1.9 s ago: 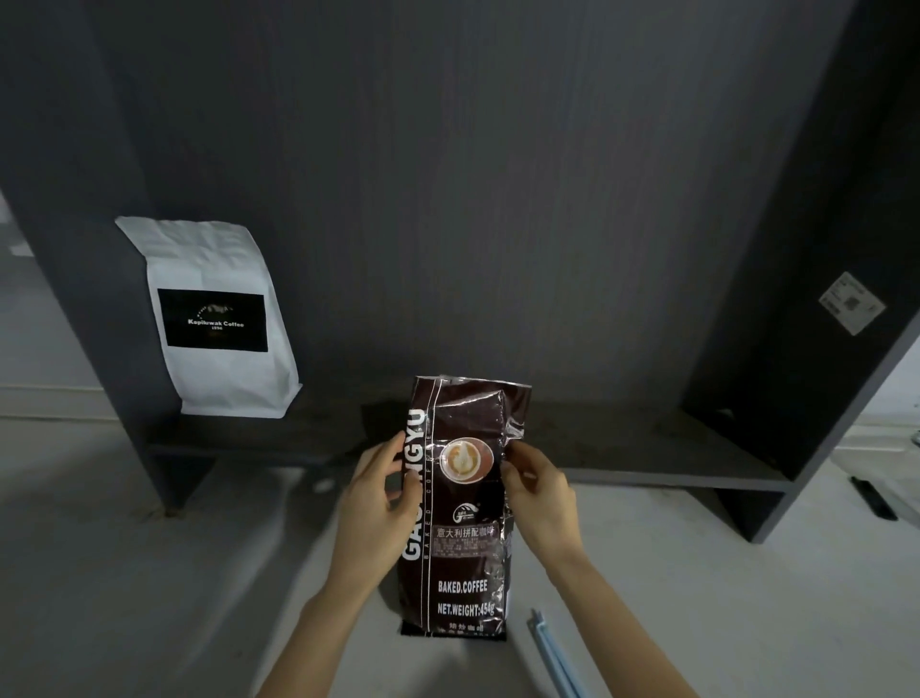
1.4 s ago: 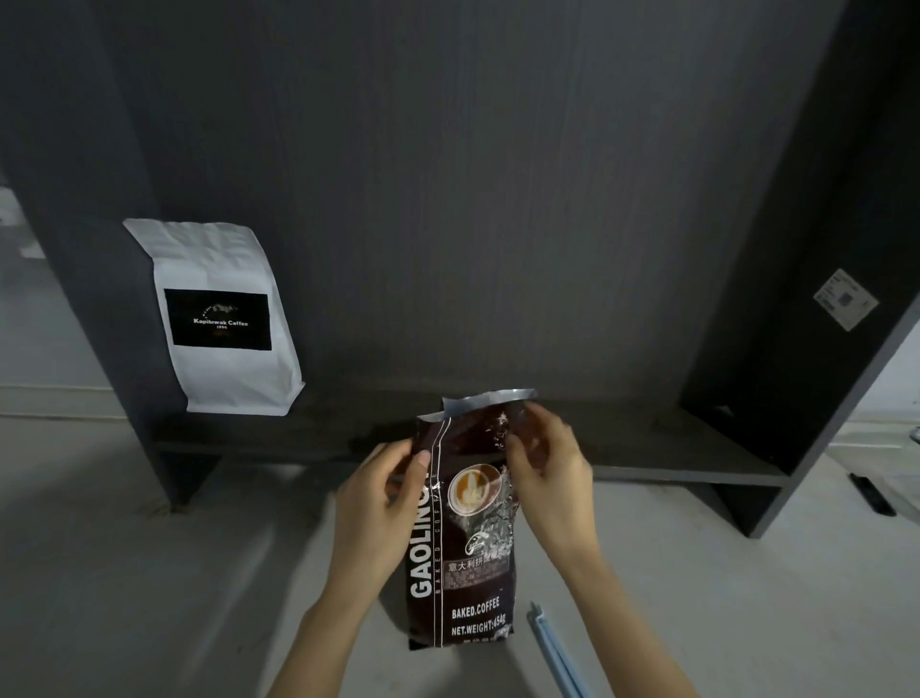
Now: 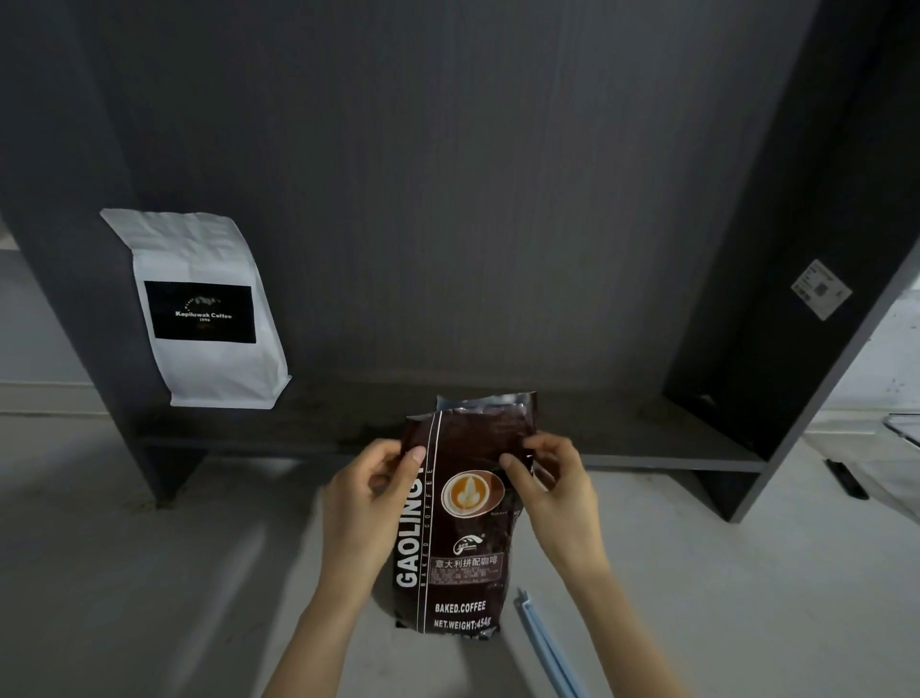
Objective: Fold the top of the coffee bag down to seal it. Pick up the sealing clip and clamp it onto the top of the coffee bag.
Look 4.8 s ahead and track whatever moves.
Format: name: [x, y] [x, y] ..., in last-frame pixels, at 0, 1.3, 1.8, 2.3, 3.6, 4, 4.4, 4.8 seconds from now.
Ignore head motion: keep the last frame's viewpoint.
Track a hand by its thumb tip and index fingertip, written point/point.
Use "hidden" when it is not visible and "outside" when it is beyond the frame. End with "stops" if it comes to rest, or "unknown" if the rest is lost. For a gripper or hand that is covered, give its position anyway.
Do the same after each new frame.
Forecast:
brown coffee bag: [460, 521] [462, 533] [456, 546] [458, 549] [460, 559] [457, 555] stops
light blue sealing clip: [551, 651] [551, 651] [551, 651] [551, 651] [551, 651] [551, 651] [570, 689] [543, 612]
left hand: [421, 452]/[420, 470] [409, 461]/[410, 459] [393, 459]/[417, 464] [410, 499]/[418, 464] [424, 526]/[425, 501] [418, 523]/[417, 500] [421, 522]/[421, 494] [421, 519]/[421, 491]
right hand: [499, 456]/[520, 442] [520, 483]/[516, 463] [541, 459]/[514, 466] [515, 496]/[505, 474] [507, 521]/[509, 507] [534, 568]/[528, 554] [536, 633]/[545, 620] [549, 610]/[539, 587]

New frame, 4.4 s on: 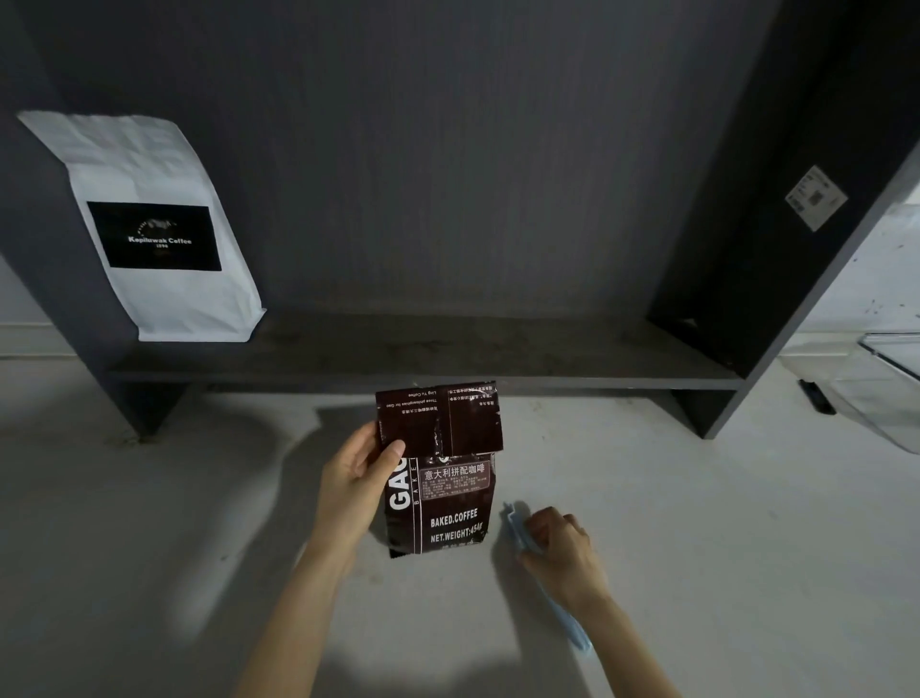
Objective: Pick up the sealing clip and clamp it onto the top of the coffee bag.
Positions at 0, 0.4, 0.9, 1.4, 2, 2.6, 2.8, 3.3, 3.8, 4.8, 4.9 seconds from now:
light blue sealing clip: [546, 576] [521, 508] [526, 367] [424, 378] [424, 387] [431, 398] [423, 400] [434, 410] [444, 404] [468, 386] [486, 360]
left hand: [404, 442]/[403, 415] [404, 439]/[403, 412] [403, 403]/[402, 379] [415, 384]/[424, 372] [403, 378]/[416, 371] [405, 378]/[417, 374] [393, 380]/[406, 375] [386, 380]/[400, 375] [391, 395]/[398, 374] [395, 411]/[397, 385] [400, 428]/[397, 398]
right hand: [518, 540]/[528, 529] [531, 519]/[521, 501] [534, 390]/[525, 364] [459, 398]/[434, 373] [450, 412]/[446, 392] [452, 421]/[447, 405] [446, 421]/[440, 406] [478, 447]/[484, 437] [504, 444]/[506, 438] [540, 409]/[532, 404] [553, 392]/[544, 386]

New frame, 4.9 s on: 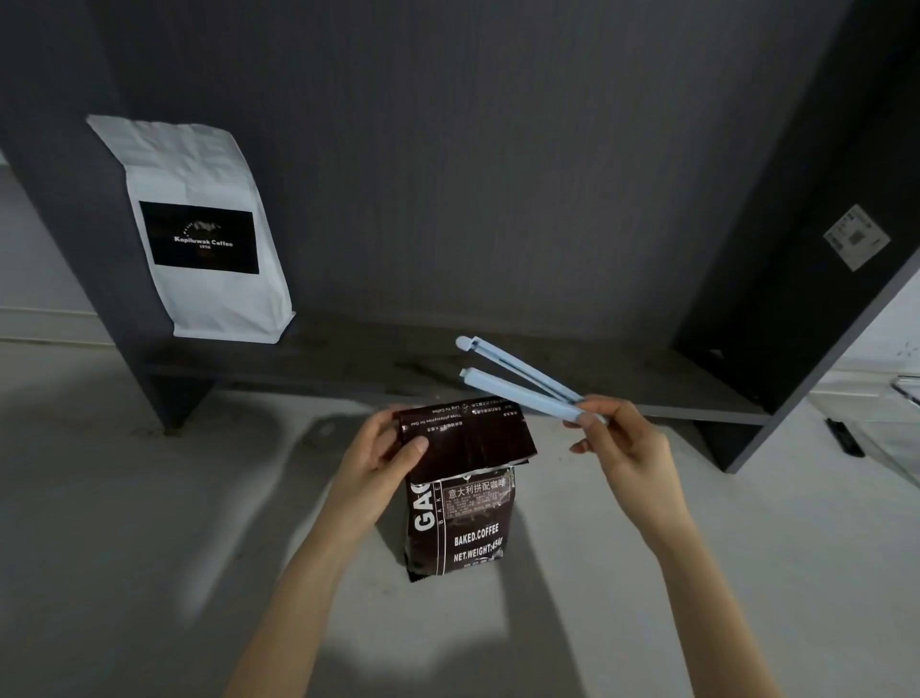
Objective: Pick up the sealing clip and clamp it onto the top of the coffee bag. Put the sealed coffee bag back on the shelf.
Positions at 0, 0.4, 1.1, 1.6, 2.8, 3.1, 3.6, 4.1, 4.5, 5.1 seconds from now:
brown coffee bag: [461, 489] [463, 499] [462, 497] [462, 498] [463, 500] [465, 501] [464, 501] [451, 479] [437, 443] [340, 264]
light blue sealing clip: [526, 384] [485, 433] [461, 433] [463, 436] [462, 437] [466, 438] [466, 441] [441, 396] [425, 357] [329, 183]
left hand: [425, 441]/[423, 411] [419, 463]/[427, 436] [423, 458]/[420, 432] [424, 458]/[417, 418] [407, 436]/[416, 439] [409, 436]/[414, 444] [412, 447]/[415, 429] [418, 524]/[406, 482] [400, 486]/[393, 442] [299, 305]/[298, 275]
right hand: [580, 416]/[571, 410] [533, 425]/[527, 419] [513, 435]/[510, 418] [514, 435]/[511, 415] [517, 436]/[513, 425] [519, 436]/[517, 425] [508, 465]/[514, 434] [493, 521]/[496, 474] [485, 478]/[484, 432] [385, 307]/[380, 270]

